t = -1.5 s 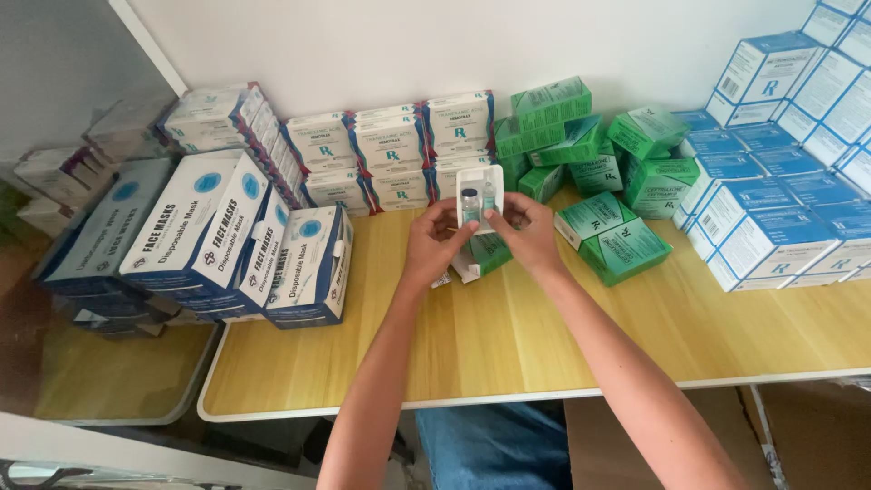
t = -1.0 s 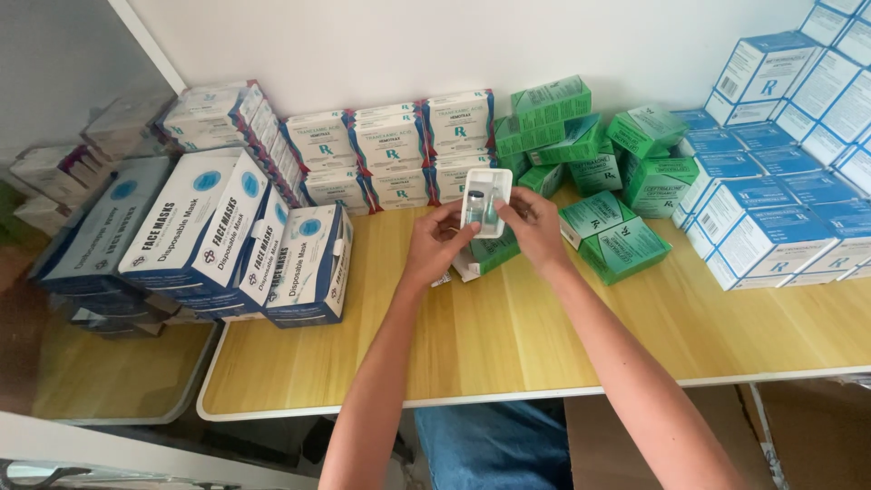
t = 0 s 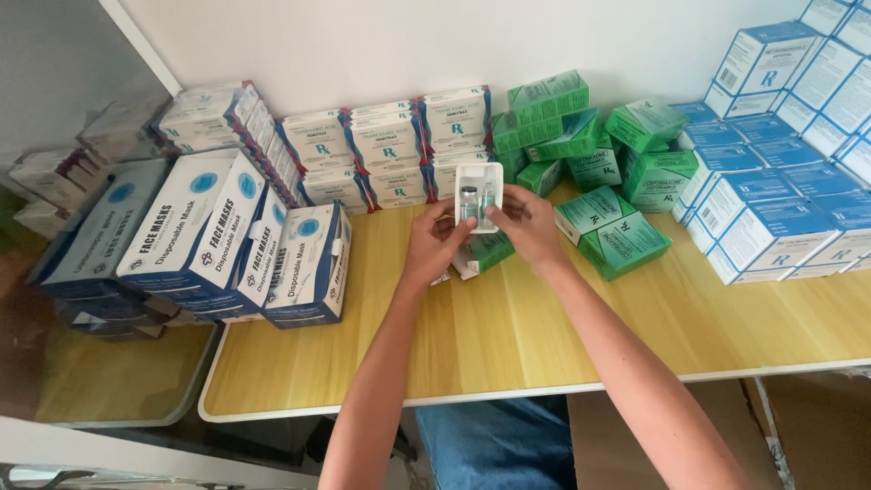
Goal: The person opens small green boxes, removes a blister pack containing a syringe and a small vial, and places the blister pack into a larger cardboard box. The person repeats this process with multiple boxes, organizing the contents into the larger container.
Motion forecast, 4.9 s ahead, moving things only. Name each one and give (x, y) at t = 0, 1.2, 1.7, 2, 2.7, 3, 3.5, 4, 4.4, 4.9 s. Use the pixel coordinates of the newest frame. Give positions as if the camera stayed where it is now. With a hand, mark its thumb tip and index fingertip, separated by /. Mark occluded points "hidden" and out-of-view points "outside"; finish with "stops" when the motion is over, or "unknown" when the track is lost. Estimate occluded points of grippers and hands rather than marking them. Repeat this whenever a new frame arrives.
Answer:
white plastic tray with vial and ampoule: (479, 197) (418, 177) (427, 180) (448, 188) (454, 197) (430, 190) (415, 186) (434, 190) stops
small green medicine box: (486, 252) (486, 252) (486, 252) (486, 252) (486, 252) (476, 249) (478, 227) (484, 228) (489, 226) (478, 224)
folded white paper leaflet: (440, 278) (430, 276) (447, 249) (469, 200) (462, 197) (438, 191) (422, 186) (441, 193) stops
left hand: (472, 222)/(467, 203) (423, 200)/(415, 192) (432, 202)/(423, 194) (448, 210)/(444, 200) (462, 213)/(452, 192) (437, 203)/(429, 188) (423, 198)/(421, 181) (439, 205)/(438, 181) (447, 205)/(439, 183) (446, 204)/(431, 177)
right hand: (488, 209)/(489, 190) (436, 290)/(424, 269) (462, 241)/(456, 233) (492, 207)/(483, 196) (479, 224)/(469, 207) (489, 256)/(480, 217) (476, 252)/(486, 192) (477, 247)/(481, 195) (482, 243)/(482, 192) (480, 241)/(480, 199)

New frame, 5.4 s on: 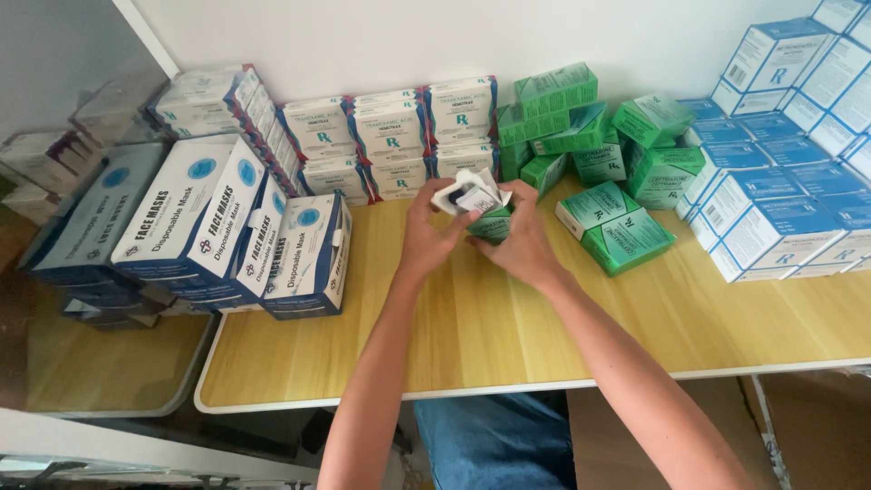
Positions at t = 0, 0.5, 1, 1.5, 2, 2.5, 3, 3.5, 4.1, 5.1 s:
white plastic tray with vial and ampoule: (461, 199) (478, 202) (489, 206) hidden hidden hidden hidden hidden hidden hidden
small green medicine box: (491, 222) (497, 221) (497, 221) (497, 218) (492, 221) (490, 221) (494, 221) (496, 217) (511, 210) outside
folded white paper leaflet: (475, 200) (491, 201) (498, 204) hidden hidden hidden hidden hidden hidden hidden
left hand: (475, 212)/(457, 185) (482, 213)/(475, 188) (479, 211)/(478, 208) (462, 201)/(447, 180) (471, 206)/(478, 191) (476, 206)/(480, 194) (482, 214)/(484, 196) (491, 229)/(490, 194) (490, 248)/(499, 192) outside
right hand: (470, 239)/(506, 185) (469, 234)/(514, 187) (470, 236)/(516, 189) (463, 235)/(524, 173) (472, 231)/(495, 189) (501, 198)/(514, 179) (509, 198)/(509, 191) (511, 203)/(513, 185) (497, 215)/(526, 176) outside

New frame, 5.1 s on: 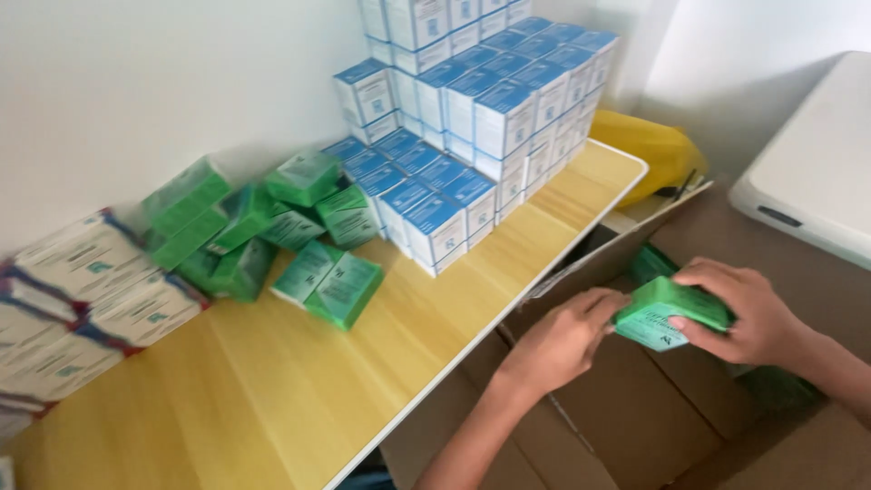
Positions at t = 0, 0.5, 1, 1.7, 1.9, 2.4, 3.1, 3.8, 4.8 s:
small green medicine box: (670, 313) (650, 289) (639, 269) (635, 262) (633, 263) (636, 270) (636, 276) (635, 289) hidden
small green medicine box: (344, 289) (344, 289) (344, 289) (344, 289) (344, 289) (344, 289) (344, 289) (366, 277) (206, 291)
left hand: (606, 335)/(628, 301) (648, 310)/(647, 301) (651, 290)/(648, 283) (644, 292)/(637, 270) (643, 294)/(626, 276) (629, 307)/(625, 292) (690, 311)/(685, 299) (334, 301)/(330, 292) (210, 330)/(177, 296)
right hand: (670, 320)/(669, 283) (654, 315)/(652, 285) (655, 295)/(645, 261) (653, 288)/(647, 273) (654, 288)/(648, 273) (662, 285)/(656, 266) (647, 235)/(651, 228) (352, 314)/(361, 238) (212, 330)/(212, 277)

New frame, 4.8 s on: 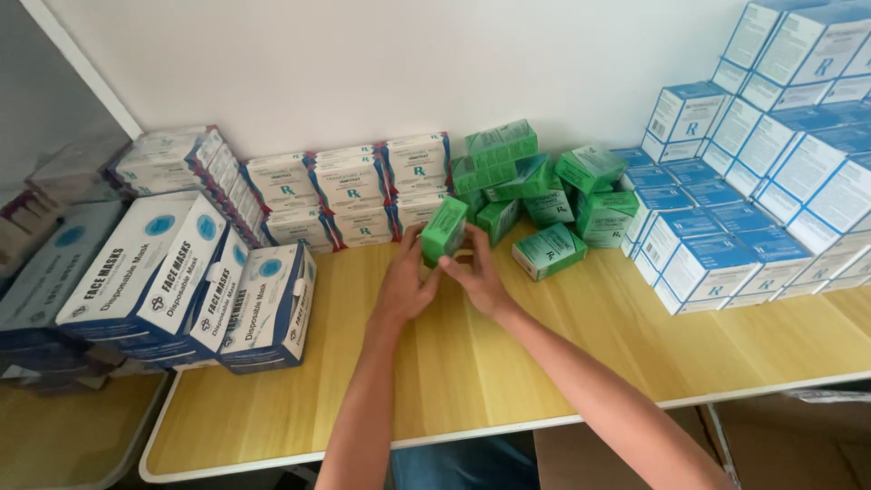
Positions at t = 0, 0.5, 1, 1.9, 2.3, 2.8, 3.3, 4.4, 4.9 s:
small green medicine box: (444, 230) (466, 246) (463, 247) (449, 249) (444, 239) (469, 243) (461, 236) (468, 241) (476, 242)
left hand: (442, 262)/(436, 224) (448, 253)/(444, 240) (443, 247)/(441, 236) (429, 238)/(431, 225) (408, 233)/(414, 217) (435, 250)/(438, 228) (440, 244)/(432, 217) (438, 251)/(442, 228) (452, 251)/(451, 229)
right hand: (440, 262)/(455, 222) (478, 229)/(479, 218) (491, 228)/(480, 224) (446, 259)/(471, 216) (458, 244)/(466, 229) (479, 226)/(496, 214) (476, 228)/(494, 206) (484, 223)/(492, 212) (494, 220)/(499, 215)

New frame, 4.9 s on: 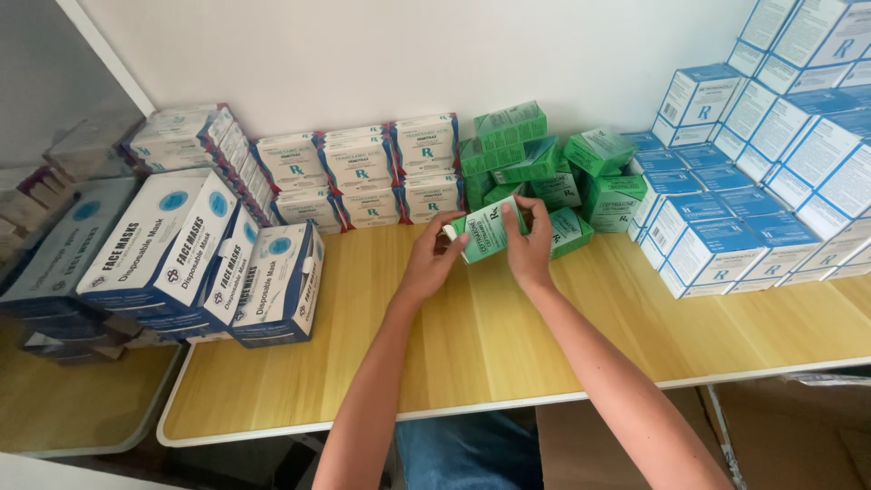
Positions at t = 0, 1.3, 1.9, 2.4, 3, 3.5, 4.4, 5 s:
small green medicine box: (489, 229) (462, 233) (476, 231) (481, 228) (497, 207) (483, 218) (472, 220) (458, 224)
white plastic tray with vial and ampoule: hidden hidden hidden (439, 216) (443, 251) (452, 256) (439, 275) (442, 289)
left hand: (464, 237)/(463, 215) (427, 230)/(443, 234) (450, 236)/(447, 232) (423, 215)/(425, 217) (422, 226)/(421, 229) (434, 238)/(432, 231) (421, 240)/(426, 242) (430, 246)/(439, 248)
right hand: (508, 206)/(512, 201) (469, 259)/(472, 205) (472, 258)/(466, 207) (476, 254)/(476, 200) (483, 234)/(519, 188) (470, 240)/(503, 191) (464, 248)/(501, 203) (460, 250)/(485, 213)

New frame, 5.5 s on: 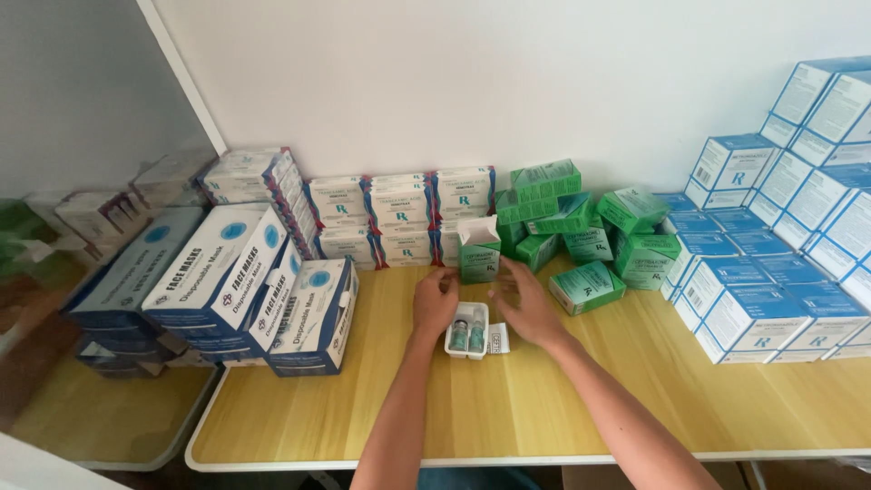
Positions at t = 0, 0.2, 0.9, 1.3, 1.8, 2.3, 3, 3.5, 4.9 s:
white plastic tray with vial and ampoule: (467, 329) (467, 329) (469, 331) (487, 300) (504, 265) (497, 267) (497, 267) (500, 266) (483, 261)
left hand: (454, 279)/(456, 271) (456, 278)/(455, 263) (477, 300)/(473, 299) (473, 273)/(472, 275) (501, 294)/(500, 288) (495, 291)/(497, 289) (493, 288)/(497, 289) (495, 288)/(495, 290) (483, 277)/(480, 262)
right hand: (493, 293)/(502, 255) (493, 295)/(503, 252) (502, 330)/(496, 315) (497, 290)/(492, 292) (511, 269)/(520, 253) (508, 277)/(513, 251) (507, 279)/(512, 251) (509, 277)/(513, 252) (518, 271)/(507, 263)

